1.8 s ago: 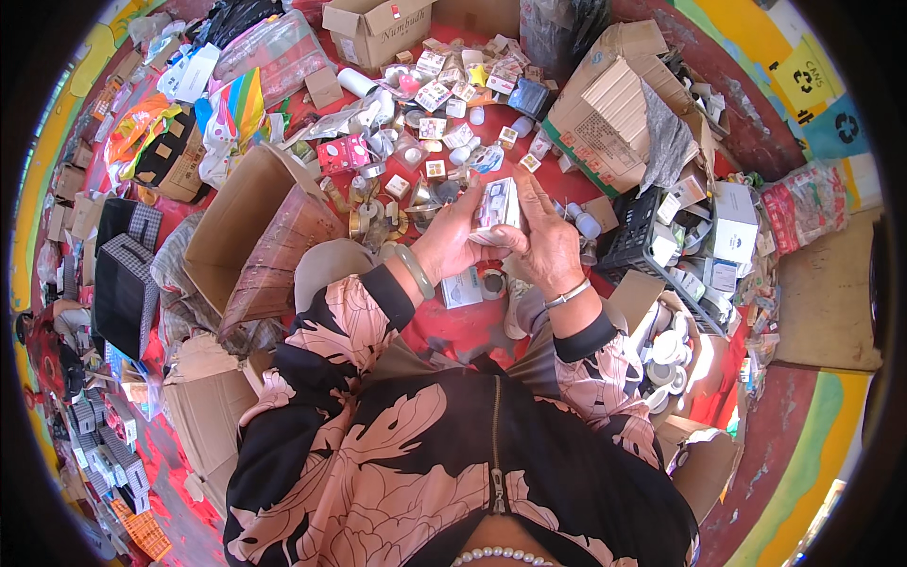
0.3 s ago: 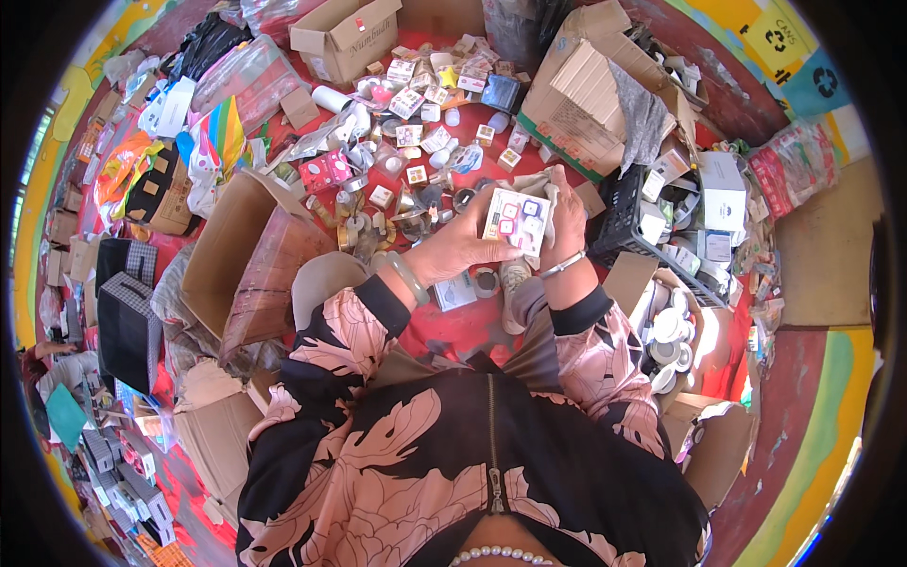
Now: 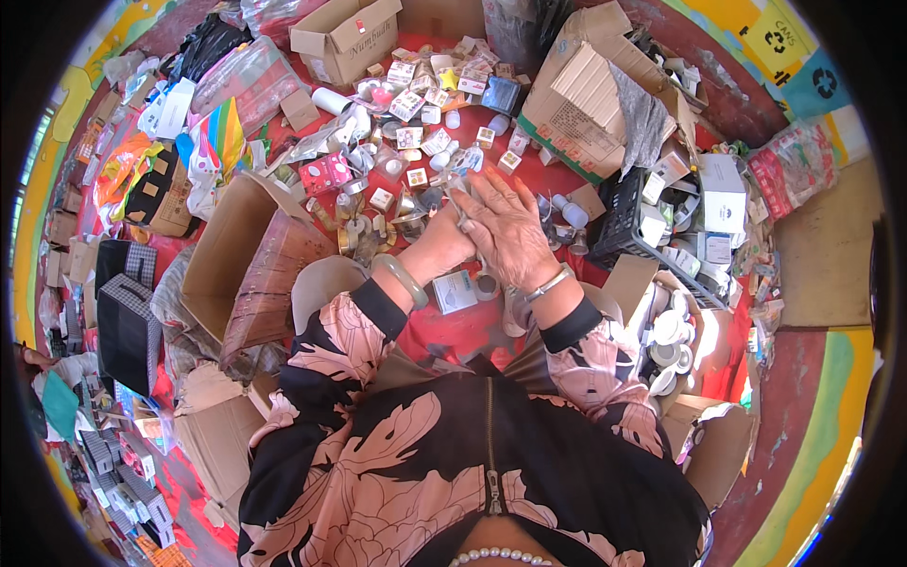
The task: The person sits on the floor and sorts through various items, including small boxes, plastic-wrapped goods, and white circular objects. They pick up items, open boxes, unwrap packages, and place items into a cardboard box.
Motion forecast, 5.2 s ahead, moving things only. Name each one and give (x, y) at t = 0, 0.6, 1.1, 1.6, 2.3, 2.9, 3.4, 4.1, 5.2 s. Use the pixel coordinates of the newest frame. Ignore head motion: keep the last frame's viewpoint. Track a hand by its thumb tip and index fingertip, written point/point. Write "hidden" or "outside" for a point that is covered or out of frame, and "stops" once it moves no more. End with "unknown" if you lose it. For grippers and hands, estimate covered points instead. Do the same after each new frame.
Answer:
small white box with colorful print: (465, 215) (505, 224) (476, 187) (471, 209) (478, 195) (311, 167) (210, 256) hidden hidden
gray-beige wiping cloth: (486, 258) (538, 236) (519, 235) (498, 251) (561, 207) (423, 292) (423, 292) hidden (374, 200)
left hand: (491, 234)/(482, 192) (494, 249)/(502, 192) (495, 216)/(470, 171) (490, 239)/(484, 195) (462, 192)/(483, 170) (275, 160)/(296, 141) (196, 246)/(197, 246) (251, 275)/(257, 270) (315, 279)/(316, 268)
right hand: (471, 221)/(461, 191) (525, 178)/(505, 197) (524, 179)/(514, 188) (487, 210)/(482, 180) (574, 161)/(544, 150) (512, 201)/(502, 200) (440, 275)/(439, 271) (405, 299)/(402, 299) (419, 243)/(417, 244)

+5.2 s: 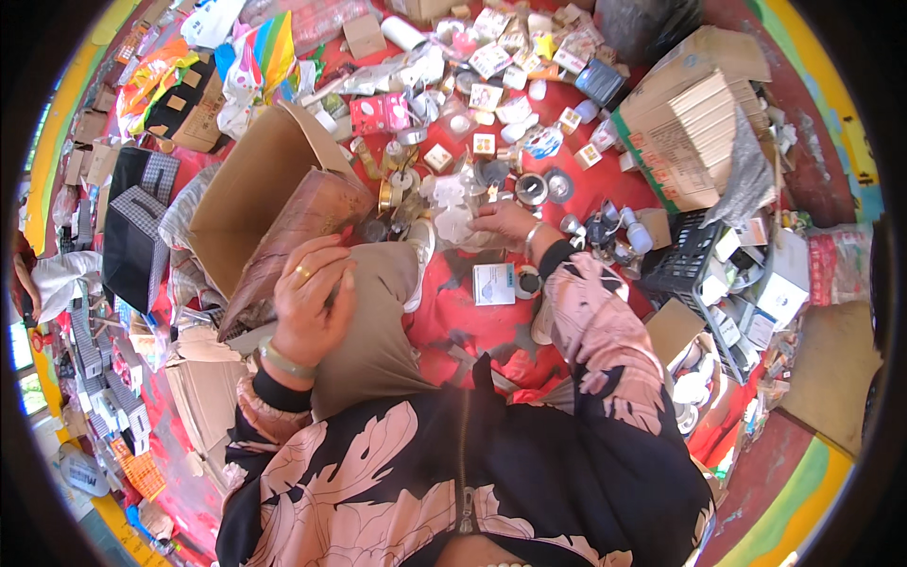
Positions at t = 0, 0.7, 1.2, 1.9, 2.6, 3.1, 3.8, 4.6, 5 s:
gray-beige wiping cloth: (456, 227) (700, 381) (657, 278) (743, 470) (682, 336) (694, 237) (680, 330) (690, 308) (685, 224)
white and pink item in clear plastic bag: (451, 191) (580, 158) (559, 176) (512, 131) (576, 189) (562, 189) (566, 216) (563, 214) (556, 196)
left hand: (346, 276)/(349, 263) (559, 158)/(572, 117) (551, 147)/(576, 149) (494, 132)/(532, 115) (589, 236)/(597, 198) (547, 165)/(578, 164) (546, 212)/(573, 172) (563, 200)/(578, 180) (571, 194)/(547, 148)
right hand: (473, 226)/(470, 225) (699, 230)/(684, 198) (591, 206)/(615, 134) (513, 234)/(528, 167) (626, 181)/(590, 172) (720, 225)/(688, 157) (643, 183)/(612, 176) (610, 180)/(595, 170) (698, 188)/(666, 148)

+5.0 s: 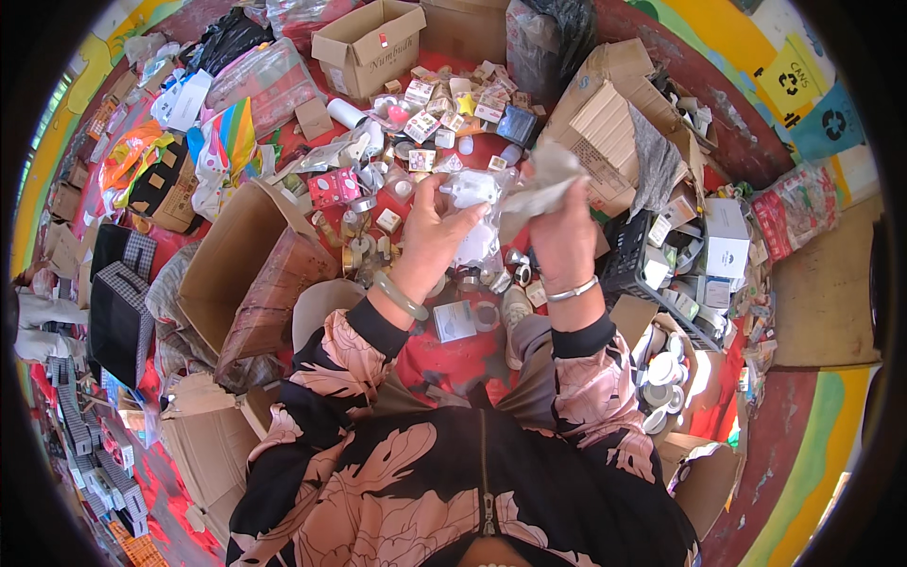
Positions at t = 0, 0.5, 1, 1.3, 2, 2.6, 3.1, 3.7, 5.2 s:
gray-beige wiping cloth: (539, 187) (537, 189) (540, 199) (530, 185) (466, 262) (487, 220) (519, 193) (471, 238) (515, 198)
white and pink item in clear plastic bag: (472, 215) (497, 229) (482, 226) (489, 241) (408, 172) (454, 191) (439, 184) (464, 195) (472, 231)
left hand: (481, 209)/(460, 182) (506, 239)/(495, 206) (492, 226)/(488, 192) (494, 224)/(493, 199) (387, 162)/(397, 148) (450, 189)/(457, 180) (447, 183)/(473, 173) (485, 220)/(492, 192) (480, 237)/(490, 211)
right hand: (580, 176)/(549, 156) (538, 189)/(521, 189) (577, 175)/(547, 172) (526, 178)/(504, 183) (475, 232)/(474, 198) (499, 192)/(476, 185) (482, 226)/(473, 193) (486, 206)/(509, 163) (516, 206)/(511, 168)

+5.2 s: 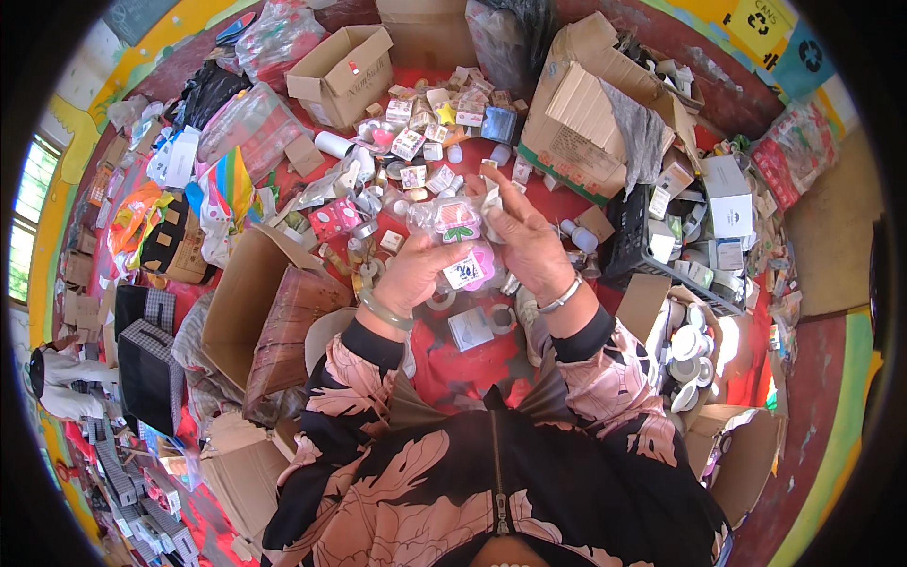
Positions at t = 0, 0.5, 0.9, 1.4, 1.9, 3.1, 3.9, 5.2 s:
gray-beige wiping cloth: (492, 201) (520, 199) (483, 216) (532, 204) (470, 238) (611, 232) (610, 236) hidden
white and pink item in clear plastic bag: (456, 241) (475, 257) (462, 250) (439, 226) (389, 208) hidden hidden hidden
white and blue LED lamp box: (471, 329) (471, 329) (471, 329) (471, 329) (471, 329) (471, 329) (491, 309) (457, 205)
left hand: (464, 246)/(472, 219) (479, 261)/(489, 238) (474, 254)/(481, 230) (440, 228)/(450, 209) (382, 203)/(387, 188) (461, 303)/(451, 284) (481, 321)/(466, 300) (421, 183)/(461, 190)
right hand: (493, 210)/(483, 173) (521, 194)/(514, 182) (488, 210)/(471, 193) (555, 177)/(543, 169) (467, 225)/(464, 214) (625, 194)/(610, 189) (624, 201)/(609, 198) (528, 193)/(525, 182)

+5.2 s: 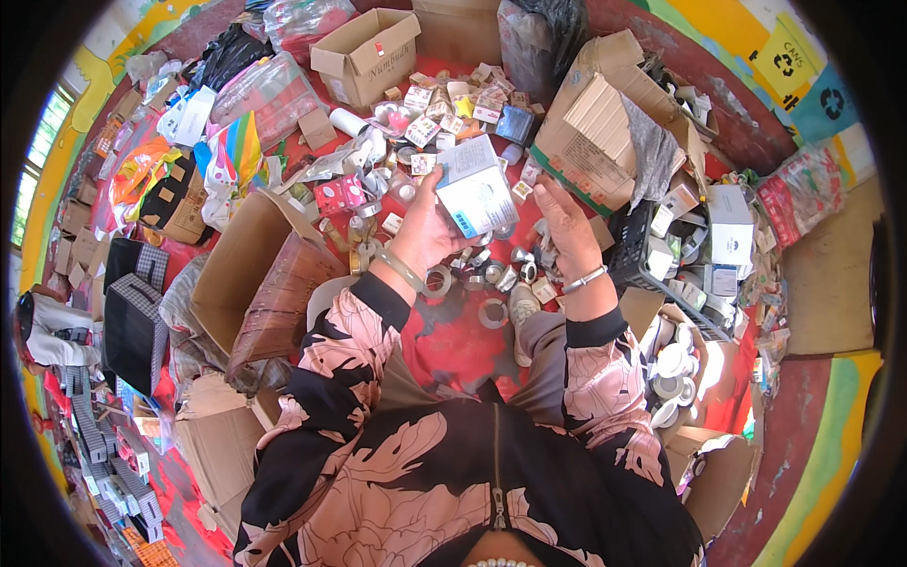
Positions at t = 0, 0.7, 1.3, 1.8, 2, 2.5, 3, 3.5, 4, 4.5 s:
white and blue LED lamp box: (475, 187) (481, 189) (502, 246) (510, 209) (506, 217) (500, 236) (495, 192) (503, 220) (527, 215) (537, 214)
round LED lamp in plastic wrap: hidden hidden hidden hidden hidden hidden hidden (508, 233) (509, 230) (503, 209)
left hand: (438, 166)/(475, 178) (451, 170)/(470, 185) (482, 273)/(498, 197) (484, 253)/(463, 157) (477, 259)/(476, 168) (466, 272)/(478, 186) (463, 236)/(437, 150) (472, 253)/(462, 172) (469, 250)/(455, 168) (477, 257)/(450, 162)
right hand: (541, 189)/(538, 179) (541, 194)/(535, 185) (499, 289)/(504, 206) (515, 254)/(545, 174) (518, 267)/(540, 182) (520, 268)/(522, 194) (589, 213)/(603, 183) (547, 238)/(530, 219) (528, 239)/(525, 215) (541, 240)/(543, 196)

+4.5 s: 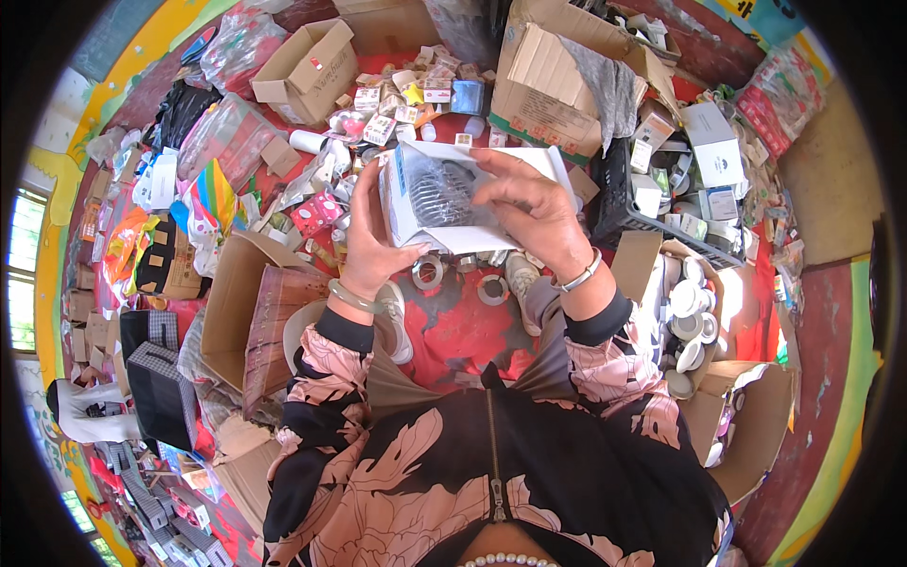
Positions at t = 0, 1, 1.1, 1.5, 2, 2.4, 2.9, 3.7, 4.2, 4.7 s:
white and blue LED lamp box: (425, 198) (449, 231) (437, 225) (415, 200) (417, 197) (376, 183) (346, 152) (697, 87) (819, 252) hidden
round LED lamp in plastic wrap: (442, 191) (476, 213) (476, 216) (561, 180) (559, 200) (578, 209) (556, 190) (532, 284) (534, 210) (434, 201)
left hand: (430, 247)/(380, 160) (437, 266)/(418, 192) (427, 260)/(406, 185) (418, 241)/(374, 168) (412, 233)/(357, 169) (399, 229)/(296, 177) (337, 195)/(340, 165) (622, 140)/(623, 129) (381, 188)/(398, 176) (449, 240)/(431, 175)
right hand: (494, 211)/(477, 167) (446, 231)/(488, 136) (456, 220)/(506, 133) (596, 161)/(556, 120) (602, 184)/(556, 126) (617, 193)/(564, 127) (597, 167)/(546, 127) (561, 264)/(532, 235) (568, 194)/(544, 162) (461, 172)/(437, 161)

